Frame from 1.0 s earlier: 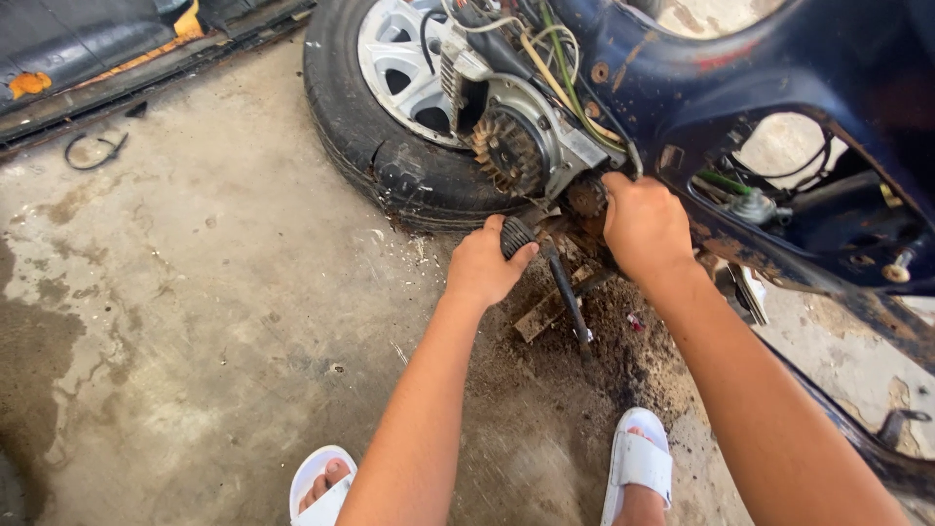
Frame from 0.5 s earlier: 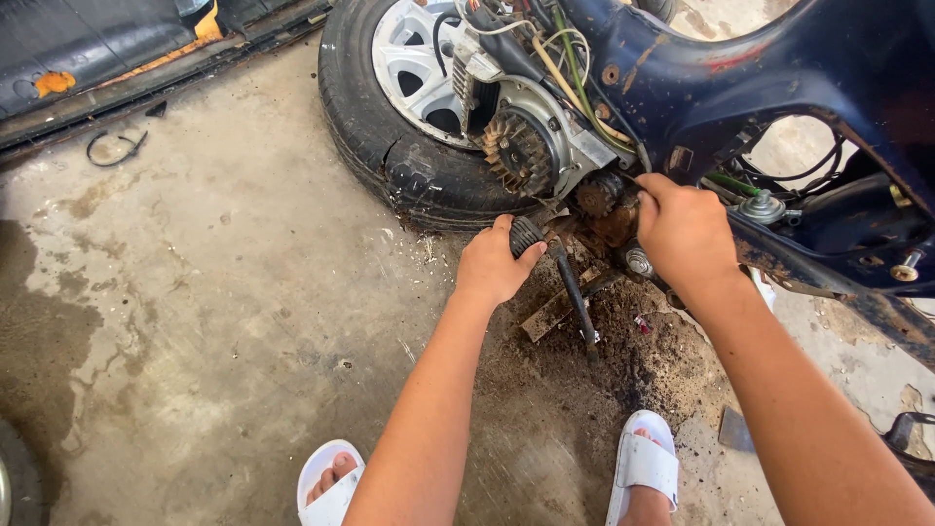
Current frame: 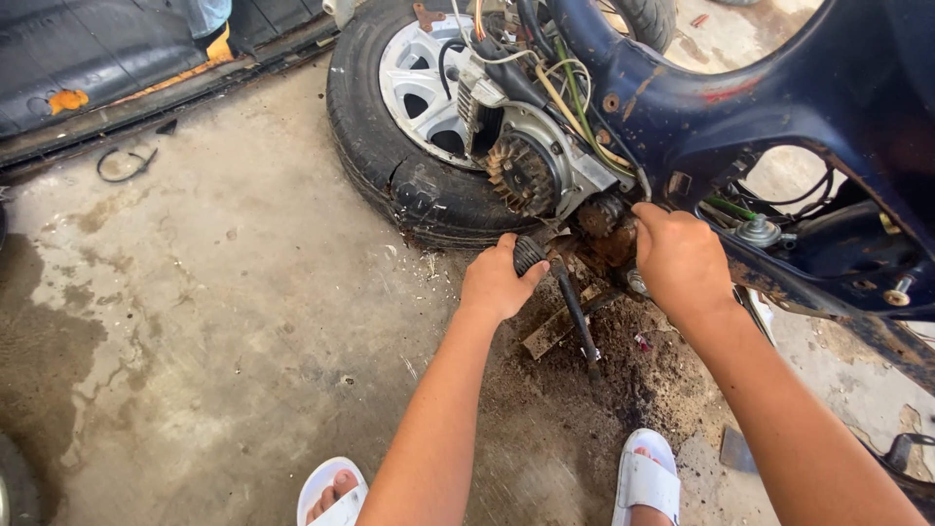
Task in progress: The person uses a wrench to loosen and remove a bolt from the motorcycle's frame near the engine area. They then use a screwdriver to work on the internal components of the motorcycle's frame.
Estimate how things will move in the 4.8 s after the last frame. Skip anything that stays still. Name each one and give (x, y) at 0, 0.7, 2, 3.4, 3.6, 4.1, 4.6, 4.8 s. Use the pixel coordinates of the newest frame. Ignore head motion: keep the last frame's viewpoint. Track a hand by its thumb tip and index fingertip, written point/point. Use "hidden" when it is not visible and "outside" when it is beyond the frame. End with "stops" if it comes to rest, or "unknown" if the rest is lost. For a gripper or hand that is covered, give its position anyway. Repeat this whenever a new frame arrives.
thin metal hand tool: (627, 209) (625, 204) (644, 222) (629, 214) (622, 217) (620, 234) (626, 231) (622, 222)
right hand: (645, 224)/(636, 211) (639, 217)/(632, 206) (644, 229)/(646, 216) (639, 246)/(641, 229) (621, 254)/(627, 246) (609, 259)/(615, 253) (617, 262)/(624, 252) (617, 248)/(622, 239)

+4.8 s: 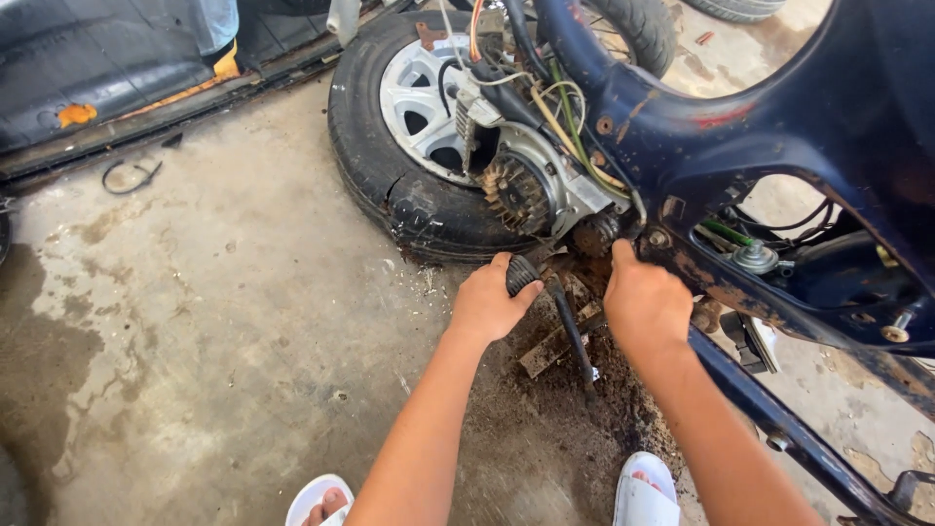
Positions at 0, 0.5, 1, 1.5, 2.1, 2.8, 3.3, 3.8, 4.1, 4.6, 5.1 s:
thin metal hand tool: (618, 241) (616, 233) (605, 232) (597, 228) (594, 267) (567, 229) (571, 212) (569, 225) (560, 213) (579, 222) (584, 232)
left hand: (540, 284)/(510, 259) (535, 283)/(507, 259) (536, 284)/(506, 260) (531, 281)/(500, 258) (589, 276)/(580, 273) (571, 241)/(555, 227) (551, 254)/(568, 227) (571, 232)/(567, 232) (570, 237)/(563, 218) (563, 256)/(571, 255) (595, 235)/(591, 239)
right hand: (613, 268)/(618, 258) (623, 264)/(620, 243) (616, 275)/(617, 249) (590, 270)/(600, 233) (593, 282)/(595, 269) (685, 323)/(667, 300) (705, 339)/(691, 320) (688, 346)/(692, 326) (678, 356)/(694, 323) (671, 362)/(691, 323) (669, 362)/(690, 324)

